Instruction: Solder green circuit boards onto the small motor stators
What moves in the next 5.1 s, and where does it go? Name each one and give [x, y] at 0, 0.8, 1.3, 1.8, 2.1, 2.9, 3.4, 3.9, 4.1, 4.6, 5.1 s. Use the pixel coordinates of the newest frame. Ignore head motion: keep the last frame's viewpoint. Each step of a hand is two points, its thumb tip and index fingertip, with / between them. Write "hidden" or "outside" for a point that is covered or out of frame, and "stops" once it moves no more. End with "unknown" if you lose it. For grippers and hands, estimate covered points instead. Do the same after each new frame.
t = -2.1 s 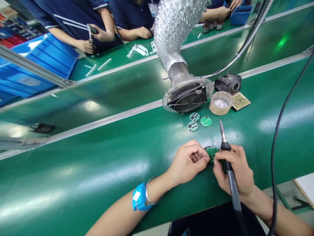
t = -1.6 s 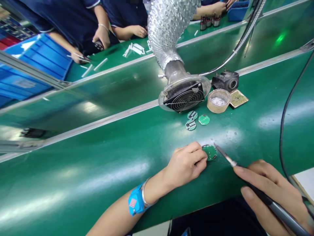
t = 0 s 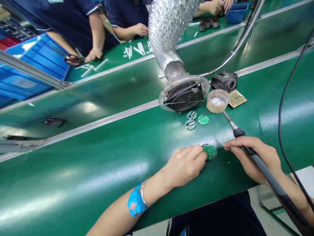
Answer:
soldering iron: [255, 159] [223, 151] [221, 157] [243, 164] [257, 178] [256, 185] [265, 170] [248, 120] [239, 150] [227, 149] [225, 158]
left hand: [203, 157]/[203, 158] [203, 154]/[202, 157] [207, 153]/[202, 157] [202, 155]/[203, 158] [201, 155]/[201, 158] [201, 155]/[201, 158] [201, 155]/[201, 158] [202, 157]/[202, 158] [207, 166]/[203, 157] [206, 161]/[202, 154] [206, 162]/[203, 155]
right hand: [233, 149]/[230, 145] [210, 150]/[203, 145] [209, 150]/[202, 147] [227, 155]/[218, 141] [241, 174]/[228, 162] [240, 177]/[225, 171] [252, 167]/[237, 163] [235, 116]/[230, 109] [223, 151]/[221, 148] [210, 146]/[210, 145] [219, 156]/[207, 157]

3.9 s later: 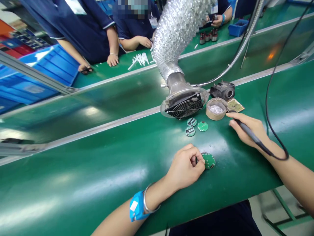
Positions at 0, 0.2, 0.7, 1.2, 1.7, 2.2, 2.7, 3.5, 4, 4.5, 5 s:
soldering iron: [245, 128] [237, 158] [225, 157] [224, 165] [224, 165] [228, 162] [230, 159] [227, 174] [221, 177] [230, 170] [226, 164]
round green circuit board: [209, 161] [208, 160] [204, 157] [207, 160] [207, 161] [209, 160] [210, 163] [210, 166] [212, 167] [211, 162] [211, 162]
black motor stator with copper coils: hidden hidden [201, 162] [202, 162] [203, 162] [205, 160] [208, 166] [208, 170] [212, 170] [209, 164] [210, 164]
left hand: [201, 163]/[201, 165] [205, 173]/[202, 164] [205, 167]/[201, 160] [205, 168]/[202, 161] [207, 169]/[201, 165] [208, 169]/[202, 167] [218, 181]/[212, 161] [212, 174]/[212, 159] [215, 174]/[213, 157] [203, 162]/[204, 160] [202, 162]/[204, 161]
right hand: [233, 123]/[228, 117] [222, 158]/[219, 155] [208, 153]/[208, 152] [217, 163]/[206, 164] [213, 165]/[207, 163] [213, 167]/[214, 162] [215, 177]/[214, 156] [216, 172]/[214, 161] [212, 173]/[209, 160] [211, 171]/[217, 158] [211, 170]/[216, 159]

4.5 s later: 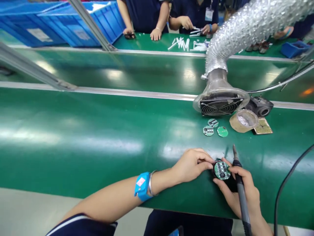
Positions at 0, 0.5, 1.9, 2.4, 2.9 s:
soldering iron: [240, 187] [237, 180] [232, 178] [227, 175] [241, 179]
black motor stator with copper coils: [219, 171] [220, 173] [226, 171] [225, 170] [221, 169]
left hand: [213, 167]/[215, 165] [211, 166]/[213, 167] [214, 161]/[218, 168] [216, 162]/[220, 170] [207, 155]/[216, 164]
right hand: [218, 178]/[229, 169] [219, 178]/[226, 170] [222, 172]/[221, 160] [222, 171]/[218, 158] [225, 176]/[226, 158]

